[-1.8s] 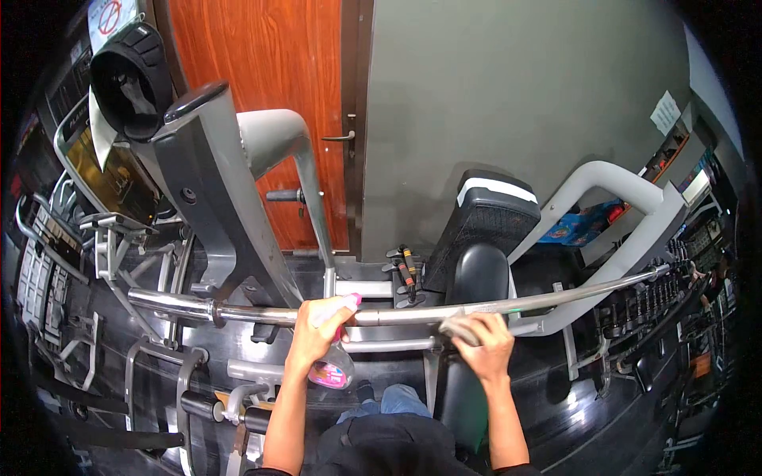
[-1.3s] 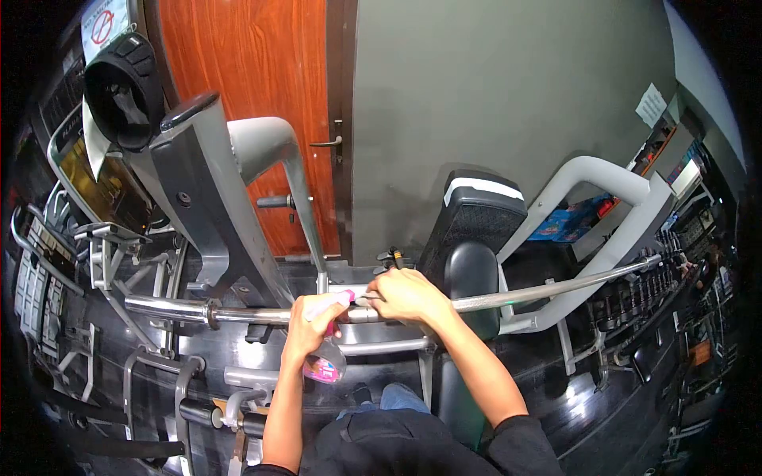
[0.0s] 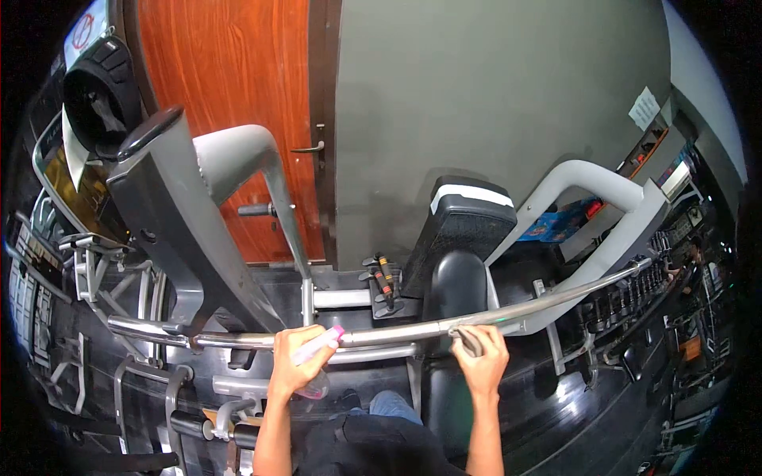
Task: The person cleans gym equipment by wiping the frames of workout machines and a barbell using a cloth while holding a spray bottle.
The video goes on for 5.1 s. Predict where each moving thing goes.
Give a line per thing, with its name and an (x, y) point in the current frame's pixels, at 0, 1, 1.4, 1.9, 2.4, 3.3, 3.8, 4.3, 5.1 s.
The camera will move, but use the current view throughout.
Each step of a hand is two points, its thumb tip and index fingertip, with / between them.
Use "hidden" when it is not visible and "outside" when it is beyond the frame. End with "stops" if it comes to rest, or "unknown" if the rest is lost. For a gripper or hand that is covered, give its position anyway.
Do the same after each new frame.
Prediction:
clear spray bottle with pink nozzle: (312, 369) (330, 366) (393, 360) (392, 360) (388, 360) (389, 366) (392, 365) (398, 363) (418, 356)
beige cloth: (467, 342) (438, 328) (447, 329) (424, 317) (485, 319) (464, 353) (430, 359) (489, 339) (496, 317)
left hand: (337, 341)/(329, 346) (341, 331)/(341, 339) (406, 331)/(404, 336) (404, 326)/(401, 327) (405, 324)/(400, 334) (406, 330)/(403, 336) (405, 332)/(401, 338) (415, 332)/(407, 338) (441, 344)/(429, 340)
right hand: (461, 339)/(466, 326) (439, 330)/(439, 322) (439, 312)/(442, 300) (431, 317)/(433, 310) (490, 316)/(489, 307) (485, 329)/(480, 326) (456, 328)/(446, 329) (498, 325)/(500, 324) (495, 315)/(497, 307)

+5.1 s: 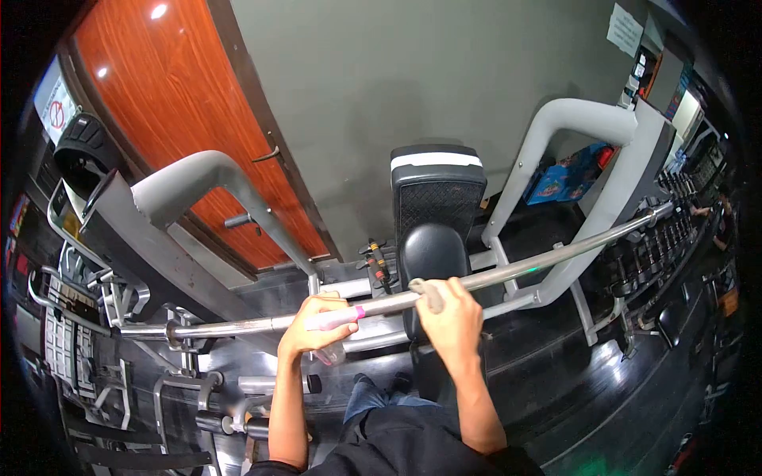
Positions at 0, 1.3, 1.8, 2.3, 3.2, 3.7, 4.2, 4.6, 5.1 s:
clear spray bottle with pink nozzle: (330, 340) (332, 339) (353, 333) (356, 332) (358, 332) (353, 333) (341, 337) (342, 338) (349, 330)
beige cloth: (427, 296) (488, 291) (427, 317) (497, 306) (505, 275) (492, 274) (497, 277) (504, 272) (504, 269)
left hand: (355, 328)/(347, 324) (362, 319)/(354, 325) (384, 320)/(374, 322) (383, 319)/(373, 324) (382, 318)/(373, 322) (383, 315)/(372, 320) (379, 315)/(370, 318) (384, 311)/(375, 318) (385, 317)/(380, 315)
right hand: (424, 294)/(429, 283) (483, 279)/(481, 269) (422, 321)/(426, 301) (503, 292)/(508, 286) (504, 275)/(506, 263) (433, 274)/(440, 270) (491, 259)/(498, 257) (505, 248)/(508, 245) (507, 249)/(509, 242)

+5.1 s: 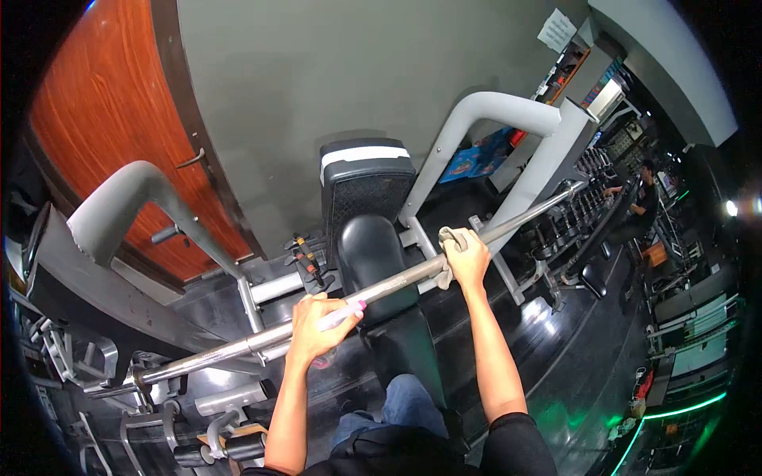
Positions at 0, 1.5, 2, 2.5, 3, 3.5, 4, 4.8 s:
clear spray bottle with pink nozzle: (326, 333) (426, 306) (421, 312) (415, 317) (424, 302) stops
beige cloth: (449, 253) (467, 258) (435, 267) (487, 245) (473, 262) (482, 239) (459, 252) (430, 298)
left hand: (359, 314)/(351, 312) (435, 276)/(424, 282) (422, 285)/(416, 286) (439, 296)/(428, 297) (426, 280)/(419, 285) (414, 282)/(404, 283) (425, 276)/(416, 280) (422, 273)/(415, 282)
right hand: (450, 236)/(451, 229) (467, 251)/(461, 239) (428, 267)/(419, 261) (484, 242)/(474, 237) (451, 263)/(443, 259) (479, 237)/(468, 233) (440, 248)/(433, 249) (424, 271)/(416, 277)

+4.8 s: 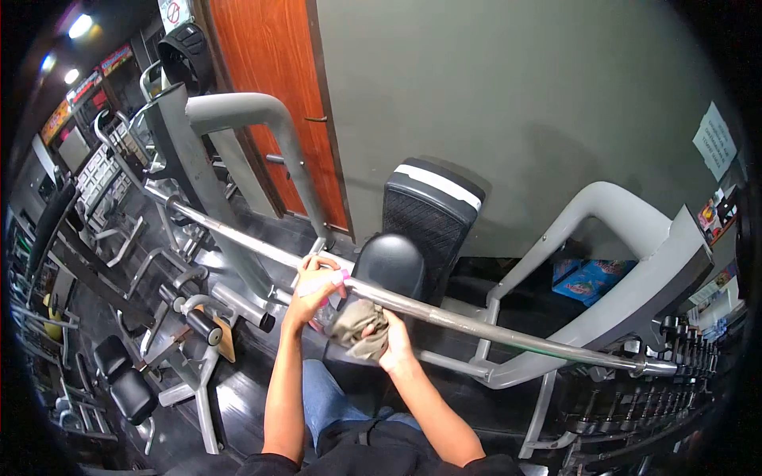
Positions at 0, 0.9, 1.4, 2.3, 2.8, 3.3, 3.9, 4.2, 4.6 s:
clear spray bottle with pink nozzle: (323, 307) (326, 310) (372, 337) stops
beige cloth: (361, 330) (404, 348) (479, 385) (433, 317) (496, 319) (485, 326) (426, 338) (507, 368) (420, 345)
left hand: (341, 282)/(343, 291) (335, 283)/(339, 288) (417, 324)/(401, 324) (400, 286)/(395, 300) (401, 289)/(394, 302) (395, 287)/(394, 299) stops
right hand: (380, 304)/(366, 301) (430, 326)/(421, 324) (494, 367)/(500, 361) (435, 318)/(435, 302) (495, 322)/(493, 310) (486, 320)/(482, 311) (426, 340)/(429, 324) (502, 351)/(511, 348) (455, 332)/(456, 328)

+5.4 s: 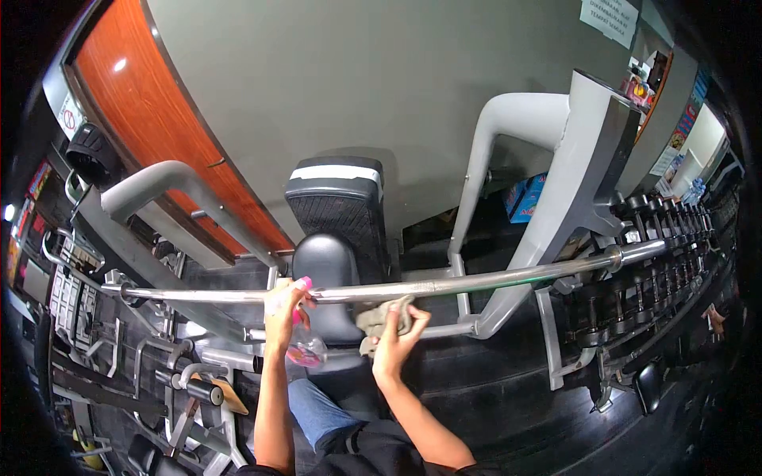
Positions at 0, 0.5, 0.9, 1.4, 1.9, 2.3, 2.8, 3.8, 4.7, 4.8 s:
clear spray bottle with pink nozzle: (304, 333) (384, 326) (364, 315) (361, 303) (365, 307) (399, 329) (410, 333) (418, 332) (407, 326) (407, 325)
beige cloth: (382, 324) (483, 326) (432, 290) (506, 281) (493, 269) (466, 273) (516, 285) (500, 280) (472, 267) (480, 270)
left hand: (301, 281)/(306, 292) (427, 289)/(411, 300) (398, 275)/(391, 291) (381, 276)/(378, 288) (390, 267)/(384, 283) (407, 265)/(414, 274) (402, 269)/(409, 266) (401, 277)/(411, 280) (408, 276)/(416, 289) (410, 277)/(418, 291)
right hand: (394, 306)/(405, 308) (488, 309)/(495, 305) (432, 294)/(426, 275) (495, 270)/(491, 263) (474, 271)/(468, 265) (467, 273)/(451, 266) (516, 291)/(507, 287) (499, 280)/(489, 274) (470, 269)/(464, 263) (474, 273)/(468, 264)

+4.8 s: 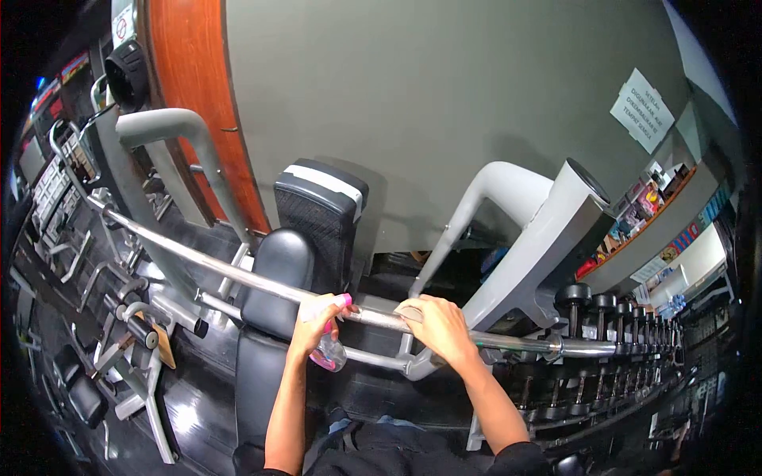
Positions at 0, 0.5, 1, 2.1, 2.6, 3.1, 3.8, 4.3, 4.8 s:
clear spray bottle with pink nozzle: (327, 338) (329, 335) (338, 340) (401, 358) (398, 358) (404, 360) (451, 372) stops
beige cloth: (411, 314) (466, 335) (478, 351) (417, 387) (445, 367) (486, 389) (530, 348) (517, 339) (500, 352)
left hand: (343, 297)/(348, 312) (342, 303)/(347, 313) (343, 303)/(352, 311) (440, 323)/(429, 334) (438, 329)/(426, 341) (440, 329)/(430, 340) (484, 342)/(473, 350) (482, 342)/(471, 351) (477, 344)/(470, 346)
right hand: (405, 315)/(402, 306) (463, 335)/(464, 322) (473, 357)/(472, 345) (431, 353)/(423, 349) (471, 345)/(462, 343) (491, 374)/(485, 362) (528, 348)/(526, 338) (517, 339)/(516, 329) (499, 351)/(496, 345)

